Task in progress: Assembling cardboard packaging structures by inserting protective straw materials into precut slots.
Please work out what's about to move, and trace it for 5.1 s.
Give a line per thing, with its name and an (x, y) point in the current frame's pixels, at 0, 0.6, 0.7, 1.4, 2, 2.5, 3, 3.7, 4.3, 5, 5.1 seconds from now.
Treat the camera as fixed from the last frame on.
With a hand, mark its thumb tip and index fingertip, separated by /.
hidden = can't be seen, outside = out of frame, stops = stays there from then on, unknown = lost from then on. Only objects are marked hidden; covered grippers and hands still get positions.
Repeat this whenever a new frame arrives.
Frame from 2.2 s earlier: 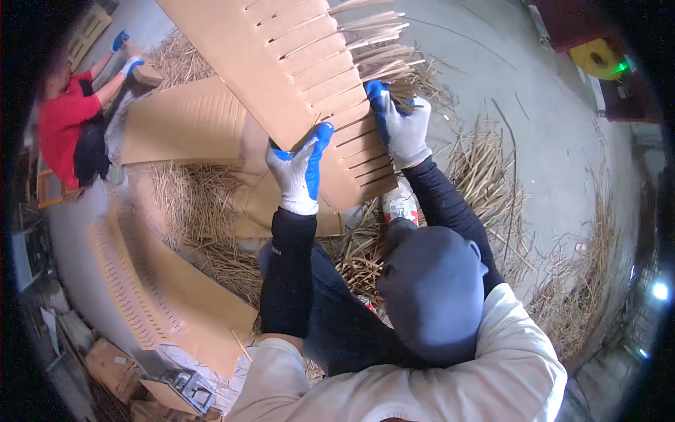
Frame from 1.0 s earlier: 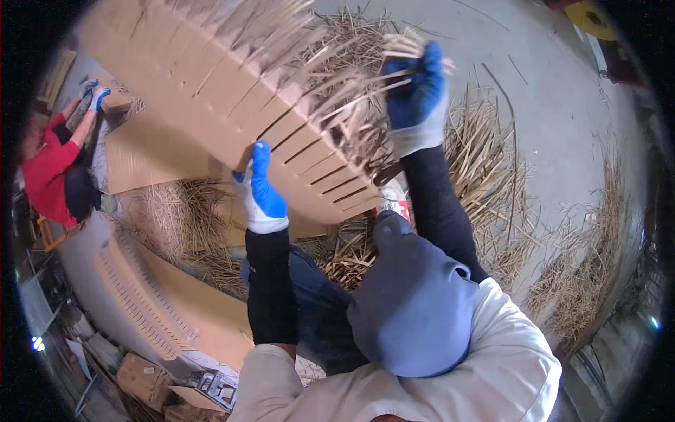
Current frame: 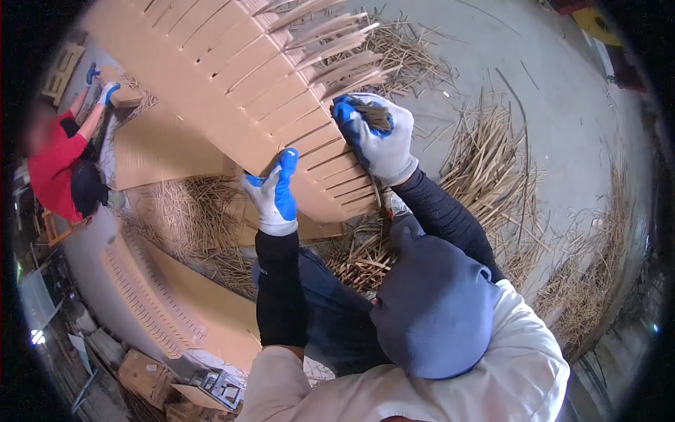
stack of slotted cardboard sheets: (243, 90) (251, 101) (247, 102) (243, 96) (232, 96) (248, 91) (242, 97) (256, 94) (284, 99) (261, 91) (263, 92)
bunch of thin cardboard strips: (372, 114) (398, 96) (419, 85) (353, 105) (418, 85) (370, 90) (418, 85) hidden hidden hidden hidden
left hand: (280, 153)/(262, 142) (286, 150)/(270, 140) (279, 152)/(264, 144) (287, 158)/(267, 146) (281, 161)/(262, 149) (299, 163)/(260, 147) (288, 164)/(267, 149) (305, 169)/(270, 147) (314, 168)/(285, 148) (295, 167)/(276, 149) (297, 169)/(277, 151)
right hand: (346, 115)/(343, 102) (382, 89)/(373, 88) (408, 78)/(393, 76) (340, 98)/(337, 89) (412, 76)/(391, 73) (345, 83)/(337, 77) (406, 70)/(385, 71) (337, 91)/(342, 86) (395, 70)/(380, 78) (374, 75)/(358, 80) (361, 80)/(348, 83)

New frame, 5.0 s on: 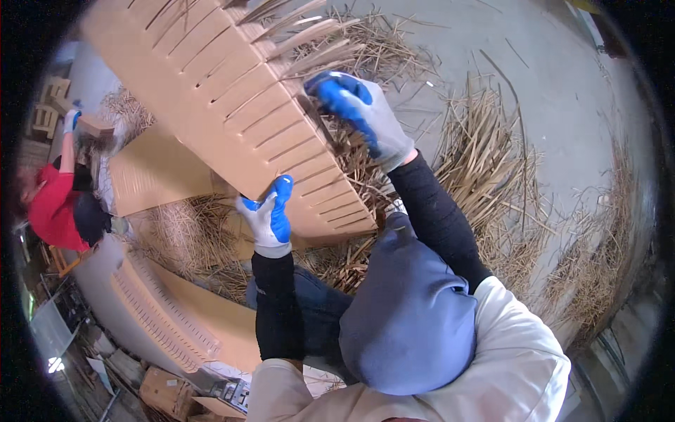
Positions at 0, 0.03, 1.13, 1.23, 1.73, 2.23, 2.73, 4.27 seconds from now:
stack of slotted cardboard sheets: (232, 111) (235, 111) (242, 107) (246, 103) (247, 108) (256, 99) (262, 107) (260, 108)
left hand: (275, 182)/(256, 166) (277, 184)/(257, 167) (285, 183)/(260, 168) (294, 183)/(262, 163) (290, 187)/(268, 169) (307, 177)/(270, 161) (294, 186)/(273, 163) (293, 200)/(271, 174)
right hand: (339, 79)/(326, 85) (324, 86)/(315, 90) (303, 88)/(308, 92) (313, 78)/(319, 88) (388, 50)/(374, 52) (322, 58)/(327, 75) (333, 63)/(323, 57) (355, 30)/(339, 31)

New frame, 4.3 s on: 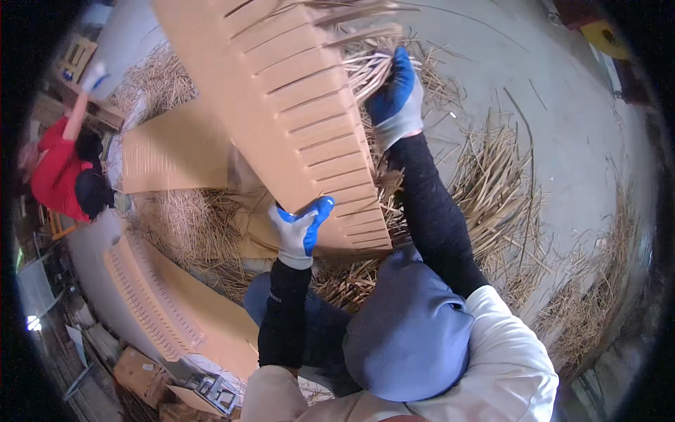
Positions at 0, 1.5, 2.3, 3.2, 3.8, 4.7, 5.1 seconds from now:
stack of slotted cardboard sheets: (290, 116) (198, 137) (158, 178) (211, 182) (224, 173) (244, 158) (215, 169)
left hand: (309, 211)/(291, 182) (195, 235)/(156, 191) (204, 207)/(181, 196) (212, 196)/(204, 186) (227, 186)/(224, 177) (233, 179)/(230, 173) (218, 192)/(218, 181)
right hand: (393, 55)/(377, 53) (279, 191)/(275, 170) (248, 220)/(266, 196) (265, 143)/(266, 149) (366, 76)/(354, 88) (320, 117)/(320, 122) (347, 112)/(337, 99)

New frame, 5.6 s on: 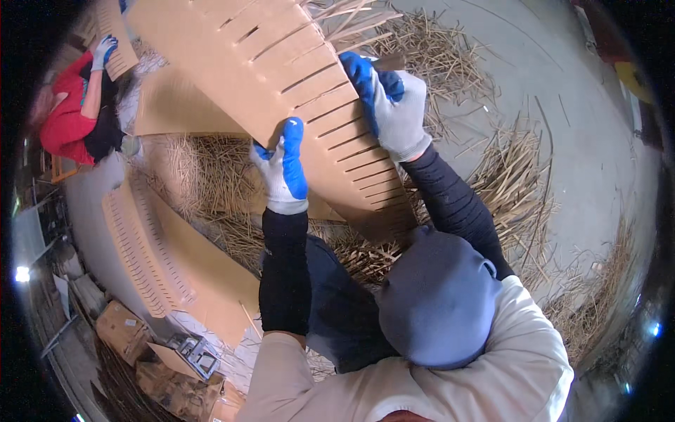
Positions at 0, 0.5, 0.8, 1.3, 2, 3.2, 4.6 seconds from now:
stack of slotted cardboard sheets: (287, 105) (260, 103) (281, 96) (288, 100) (276, 99) (303, 88) (321, 95)
left hand: (282, 122)/(271, 113) (256, 130)/(256, 122) (279, 128)/(272, 119) (292, 131)/(277, 118) (290, 146)/(272, 133) (310, 138)/(291, 122) (325, 160)/(301, 138)
right hand: (358, 71)/(360, 78) (401, 56)/(379, 55) (361, 57)/(359, 68) (342, 64)/(336, 58) (429, 45)/(399, 42) (378, 35)/(373, 37) (437, 20)/(418, 14)

